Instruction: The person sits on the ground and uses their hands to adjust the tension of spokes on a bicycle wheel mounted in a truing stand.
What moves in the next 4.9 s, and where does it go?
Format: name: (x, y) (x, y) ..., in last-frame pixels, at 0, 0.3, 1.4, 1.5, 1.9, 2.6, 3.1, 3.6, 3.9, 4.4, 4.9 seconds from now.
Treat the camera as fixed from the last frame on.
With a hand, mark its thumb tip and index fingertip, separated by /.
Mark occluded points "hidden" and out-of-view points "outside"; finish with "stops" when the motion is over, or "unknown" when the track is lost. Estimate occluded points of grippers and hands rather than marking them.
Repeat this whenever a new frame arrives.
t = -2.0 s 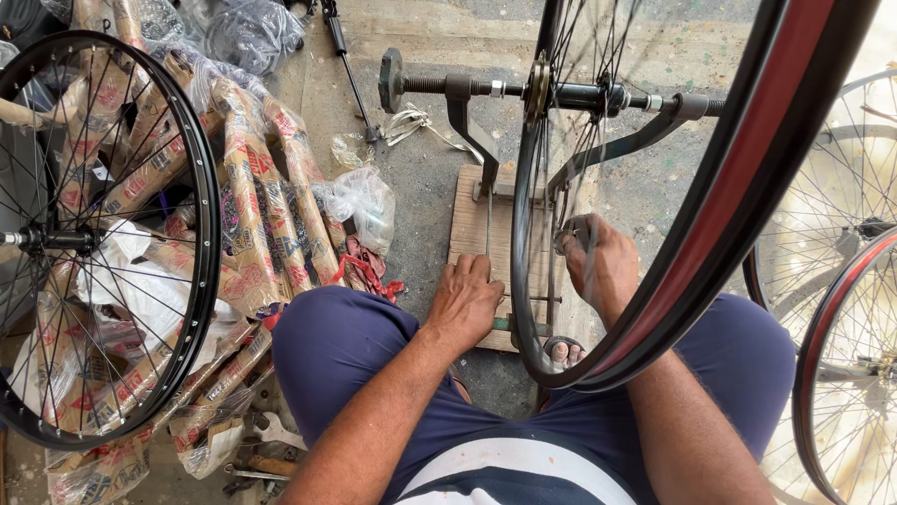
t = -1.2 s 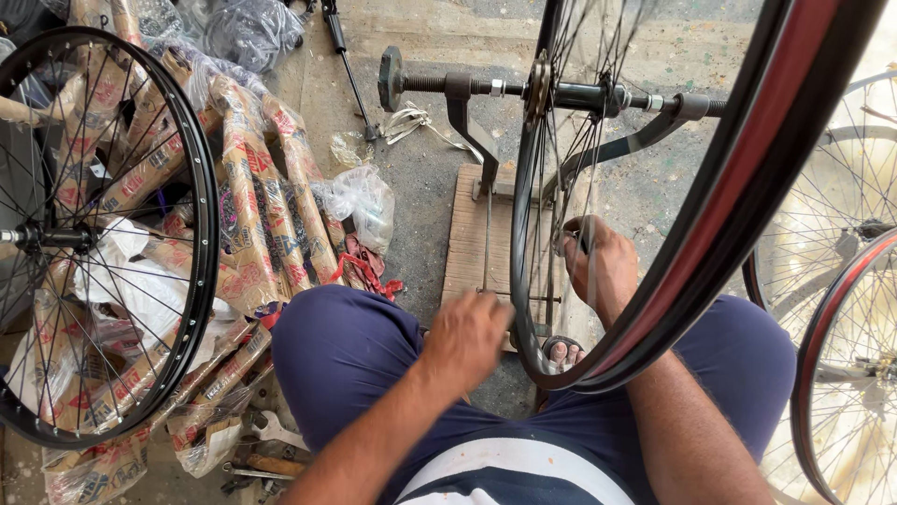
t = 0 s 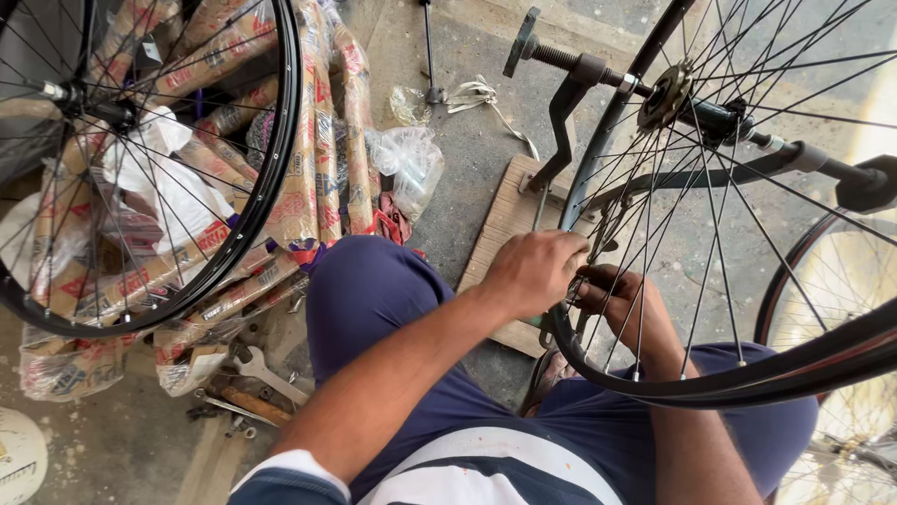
black bicycle wheel with red rim tape: (705, 118) (715, 117) (723, 112) (721, 112) (725, 112) (731, 111) (730, 110) (730, 112) (731, 113) (720, 116) (722, 117)
round metal spoke wrench: (576, 288) (581, 285) (611, 321) (614, 324) (603, 301) (591, 315) (594, 325) (593, 319) (589, 326) (649, 359) (600, 336)
left hand: (579, 256)/(579, 252) (590, 269)/(600, 250) (611, 319)/(597, 282) (609, 321)/(590, 280) (630, 280)/(609, 238) (631, 279)/(611, 234) (634, 283)/(614, 239) (632, 280)/(612, 232) (632, 280)/(613, 237) (658, 275)/(644, 274) (630, 282)/(615, 259)
right hand: (577, 284)/(573, 276) (582, 283)/(587, 291) (600, 364)/(602, 344) (612, 331)/(621, 314) (605, 297)/(606, 280) (601, 318)/(598, 304) (594, 337)/(593, 320) (568, 317)/(588, 335) (591, 309)/(591, 306) (694, 357)/(648, 307) (592, 345)/(600, 327)

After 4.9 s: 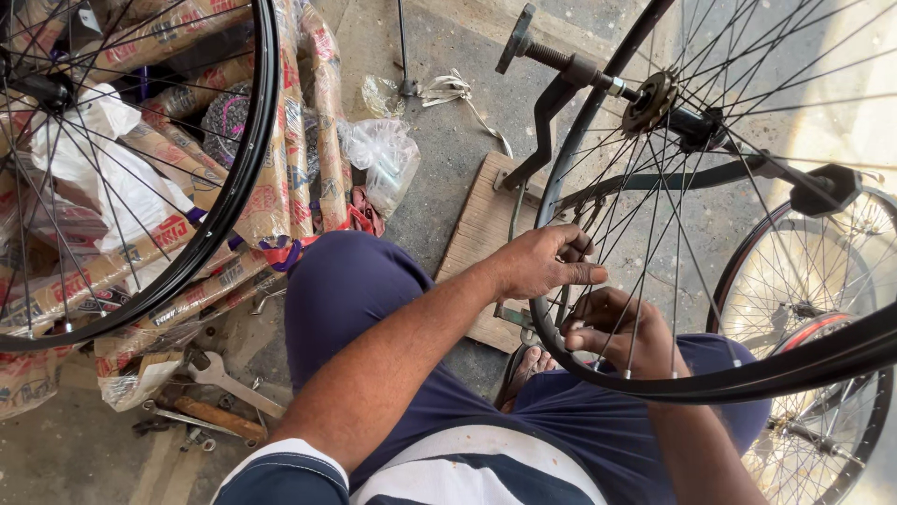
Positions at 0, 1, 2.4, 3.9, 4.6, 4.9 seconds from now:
black bicycle wheel with red rim tape: (684, 122) (689, 121) (691, 117) (662, 120) stops
round metal spoke wrench: (576, 331) (563, 306) (569, 312) (565, 335) (574, 341) (576, 342)
left hand: (606, 279)/(588, 256) (590, 270)/(588, 266) (593, 288)/(590, 276) (590, 328)/(554, 297) (570, 341)/(582, 335) (570, 327)/(588, 330)
right hand: (569, 340)/(575, 322) (566, 313)/(565, 297) (574, 313)/(572, 295) (550, 360)/(555, 354) (585, 385)/(583, 368) (591, 387)/(586, 375)

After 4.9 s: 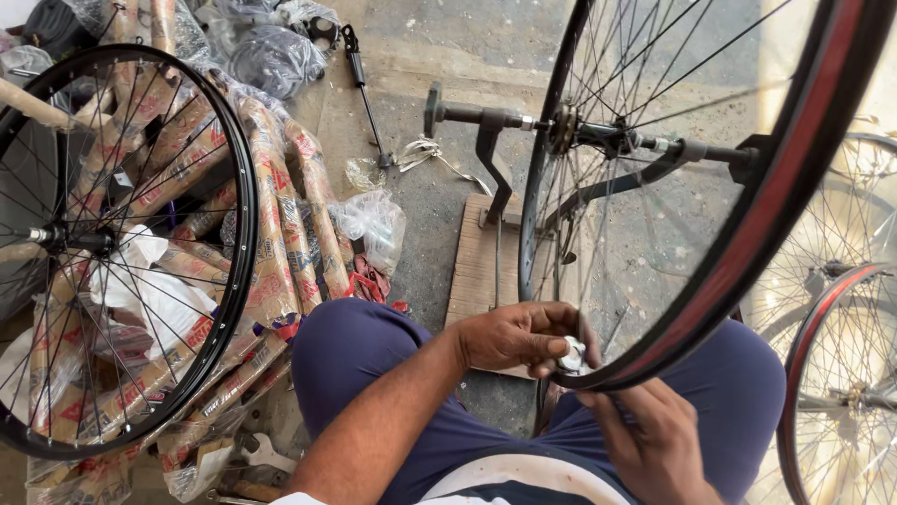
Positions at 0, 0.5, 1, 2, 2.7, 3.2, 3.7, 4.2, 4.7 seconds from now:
black bicycle wheel with red rim tape: (596, 136) (602, 134) (615, 131) (613, 132) (598, 136) (585, 138) (585, 139) (603, 134) (599, 135)
round metal spoke wrench: (570, 353) (570, 361) (559, 324) (555, 319) (568, 281) stops
left hand: (559, 340)/(582, 339) (587, 348)/(589, 350) (574, 296)/(567, 291) (570, 333)/(546, 310) (581, 399)/(569, 374) (525, 387)/(529, 355) (526, 387)/(528, 356) (598, 413)/(578, 365) (558, 323)/(554, 317)
right hand: (597, 394)/(589, 384) (601, 407)/(600, 386) (569, 328)/(573, 320) (570, 319)/(561, 311) (573, 278)/(581, 269) stops

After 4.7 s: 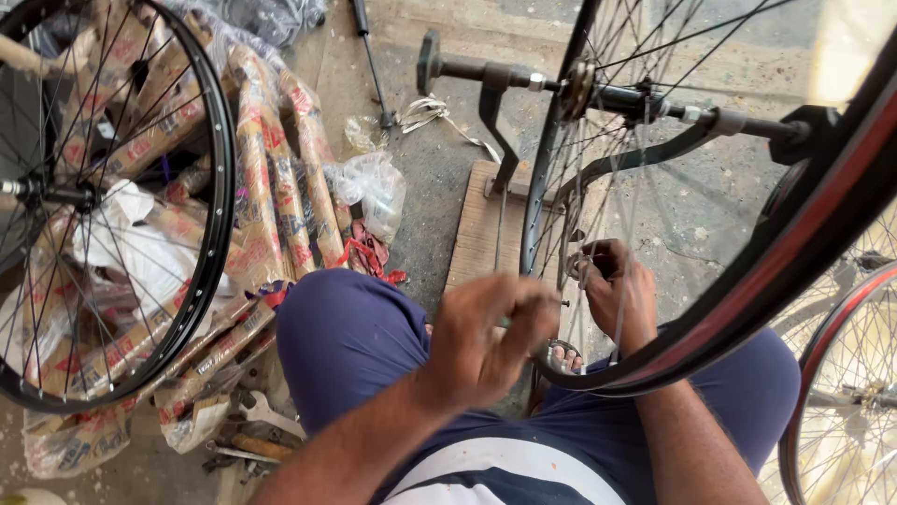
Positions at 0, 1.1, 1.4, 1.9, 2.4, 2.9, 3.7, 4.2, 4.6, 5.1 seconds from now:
black bicycle wheel with red rim tape: (618, 101) (661, 90) (655, 89) (636, 96) (636, 97) (632, 99) (648, 93) (650, 94) stops
round metal spoke wrench: (577, 265) (580, 313) (586, 333) (582, 341) (549, 268) (576, 314) (570, 316) (585, 325) (575, 323) (574, 322)
left hand: (554, 311)/(552, 304) (590, 325)/(583, 300) (583, 305)/(572, 274) (582, 335)/(609, 335) (564, 278)/(559, 273) (581, 328)/(584, 301) (577, 248)/(571, 247) (598, 277)/(573, 215) stops
right hand: (582, 259)/(591, 254) (588, 335)/(595, 312) (573, 352)/(576, 338) (612, 377)/(609, 365) (596, 376)/(592, 364) (608, 376)/(613, 360) (579, 324)/(588, 314) (593, 327)/(583, 309) (594, 327)/(576, 304) (568, 318)/(583, 327)

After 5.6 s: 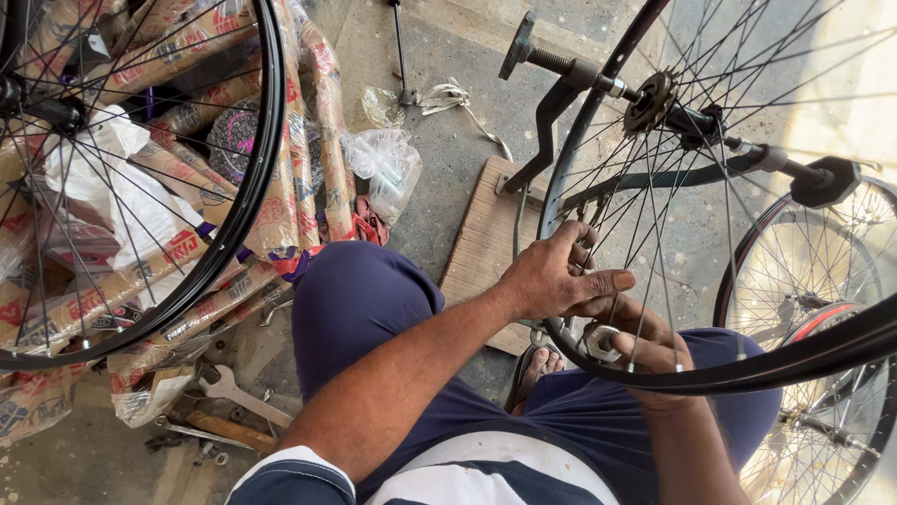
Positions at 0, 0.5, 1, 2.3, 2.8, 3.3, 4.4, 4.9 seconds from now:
round metal spoke wrench: (603, 342) (604, 348) (586, 321) (564, 315) (580, 315) (572, 321) (572, 307) (568, 316)
left hand: (626, 287)/(590, 240) (629, 284)/(589, 241) (592, 262)/(588, 246) (595, 268)/(591, 262) (599, 267)/(595, 258) (598, 267)/(595, 258) (585, 281)/(584, 270) (586, 309)/(574, 299)
right hand: (627, 343)/(593, 306) (621, 365)/(605, 336) (596, 321)/(586, 305) (550, 322)/(568, 313) (589, 323)/(589, 301) (590, 325)/(565, 301) (577, 312)/(578, 297) (586, 322)/(586, 300)

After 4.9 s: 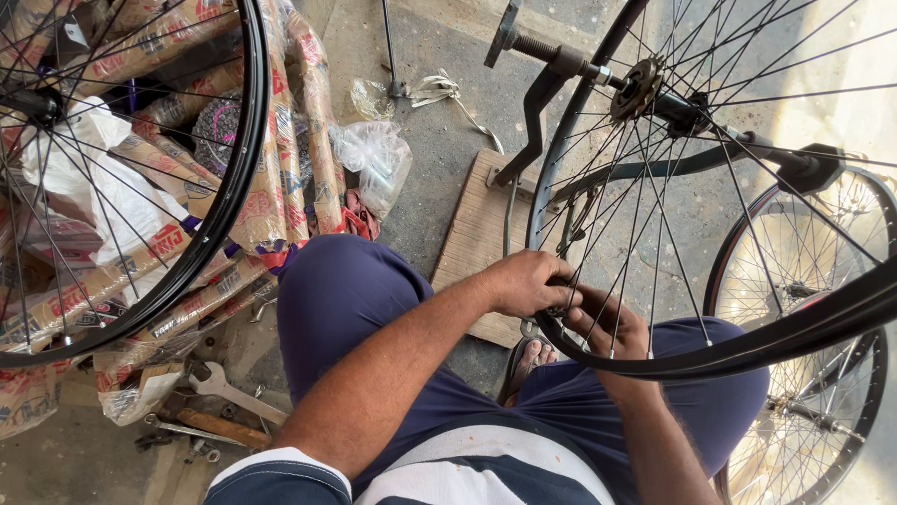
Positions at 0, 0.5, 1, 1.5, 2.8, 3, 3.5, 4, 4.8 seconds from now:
black bicycle wheel with red rim tape: (676, 109) (669, 109) (673, 110) (671, 111) (674, 111) (674, 109) (660, 110) (707, 105) (631, 113)
round metal spoke wrench: (559, 307) (562, 301) (564, 294) (556, 292) (562, 312) (573, 309) (557, 291) (561, 259) (571, 265)
left hand: (577, 300)/(565, 290) (577, 294)/(559, 267) (587, 240)/(580, 237) (566, 266)/(569, 248) (587, 292)/(590, 276) (576, 324)/(588, 312) (566, 293)/(552, 259) (644, 401)/(629, 341) (515, 352)/(526, 325)
right hand: (577, 313)/(578, 291) (563, 349)/(566, 331) (575, 297)/(572, 282) (560, 290)/(560, 274) (573, 308)/(575, 301) (590, 337)/(591, 321) (560, 295)/(560, 285) (562, 258)/(563, 247) (579, 264)/(584, 256)

